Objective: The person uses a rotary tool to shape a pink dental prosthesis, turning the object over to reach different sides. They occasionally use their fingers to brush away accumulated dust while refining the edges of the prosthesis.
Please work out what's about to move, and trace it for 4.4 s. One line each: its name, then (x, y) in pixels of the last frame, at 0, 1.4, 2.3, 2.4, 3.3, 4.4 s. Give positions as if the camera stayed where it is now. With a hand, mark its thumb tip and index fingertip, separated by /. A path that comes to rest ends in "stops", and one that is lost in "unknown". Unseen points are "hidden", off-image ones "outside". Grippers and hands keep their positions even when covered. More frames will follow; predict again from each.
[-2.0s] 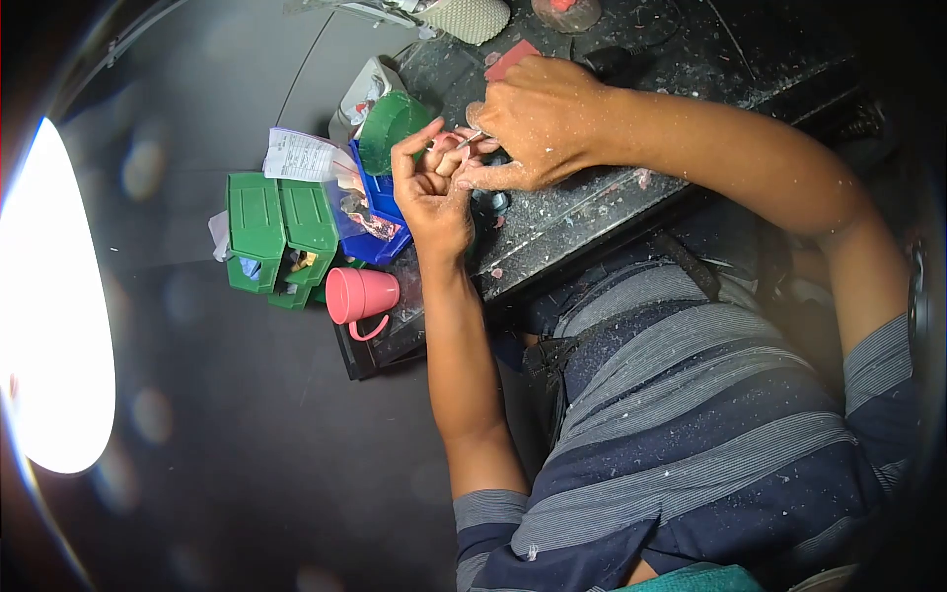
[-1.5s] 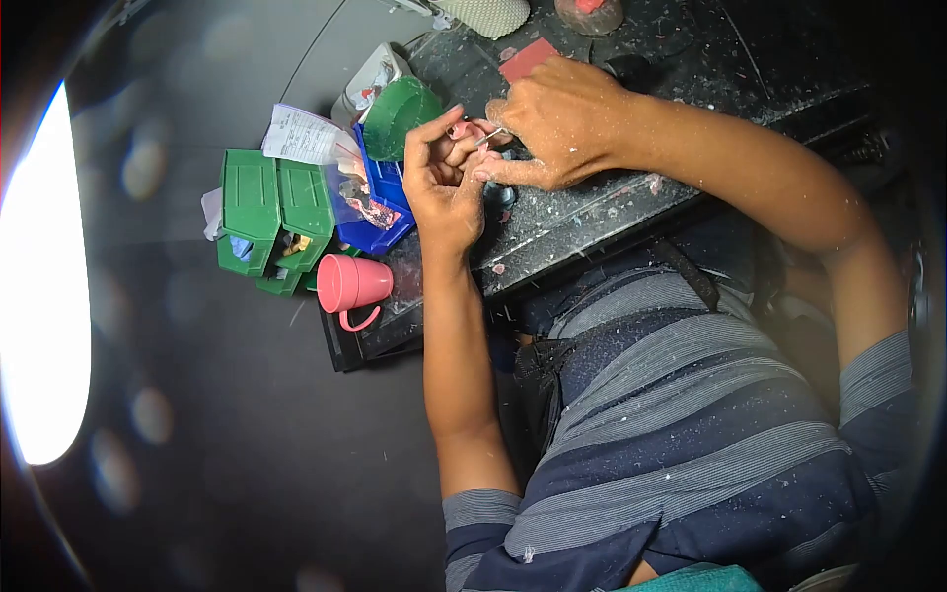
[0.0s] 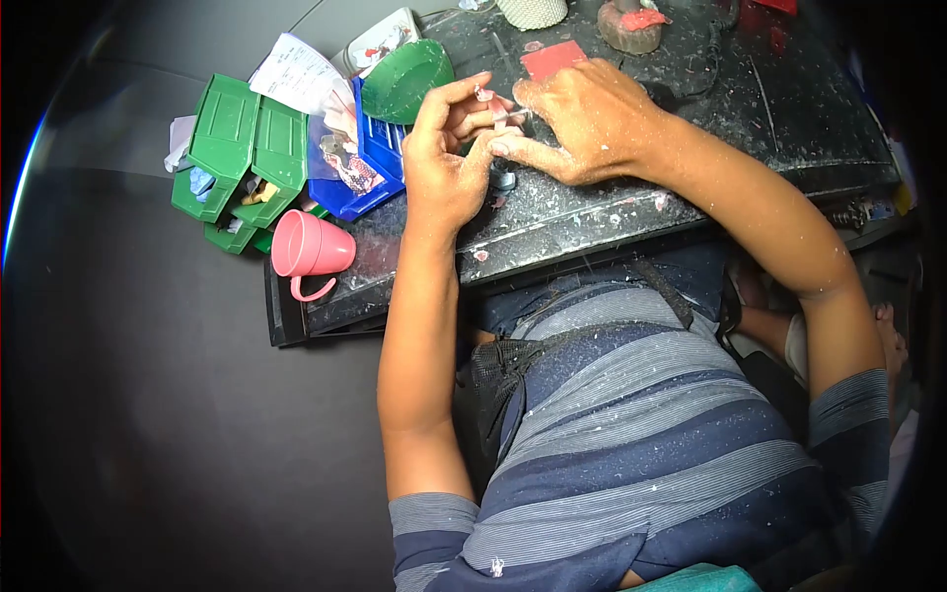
left hand: (508, 126)/(484, 79) (497, 123)/(472, 80) (502, 120)/(468, 88) (500, 119)/(466, 87) (518, 129)/(465, 82) (517, 134)/(492, 80)
right hand: (504, 150)/(542, 117) (502, 148)/(542, 108) (509, 143)/(530, 91) (509, 137)/(540, 95) (510, 149)/(538, 102) (519, 150)/(552, 111)

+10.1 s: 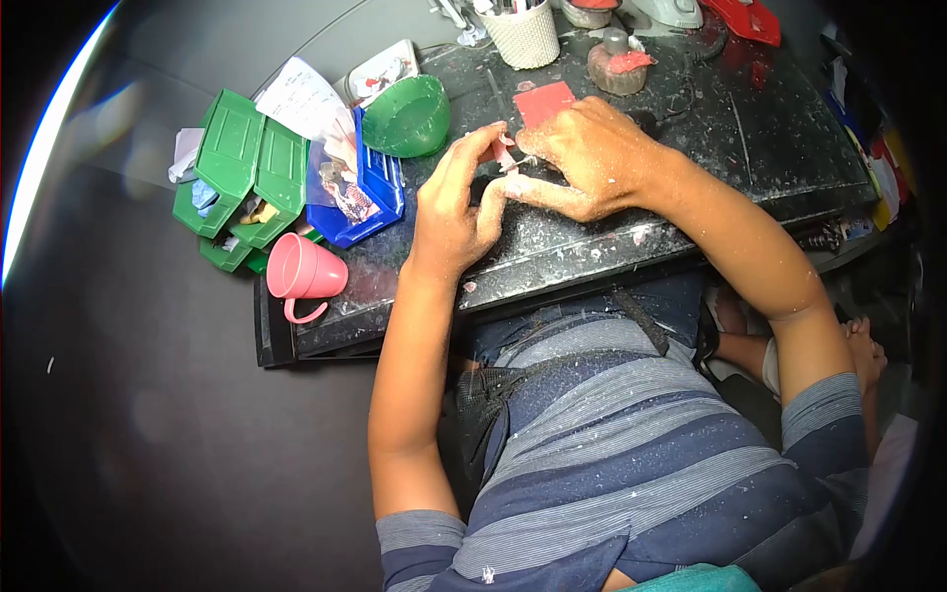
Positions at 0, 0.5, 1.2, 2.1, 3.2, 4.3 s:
right hand: (511, 197)/(541, 158) (509, 191)/(537, 148) (515, 194)/(538, 152) (512, 188)/(526, 146) (515, 198)/(540, 162) (508, 189)/(532, 139)

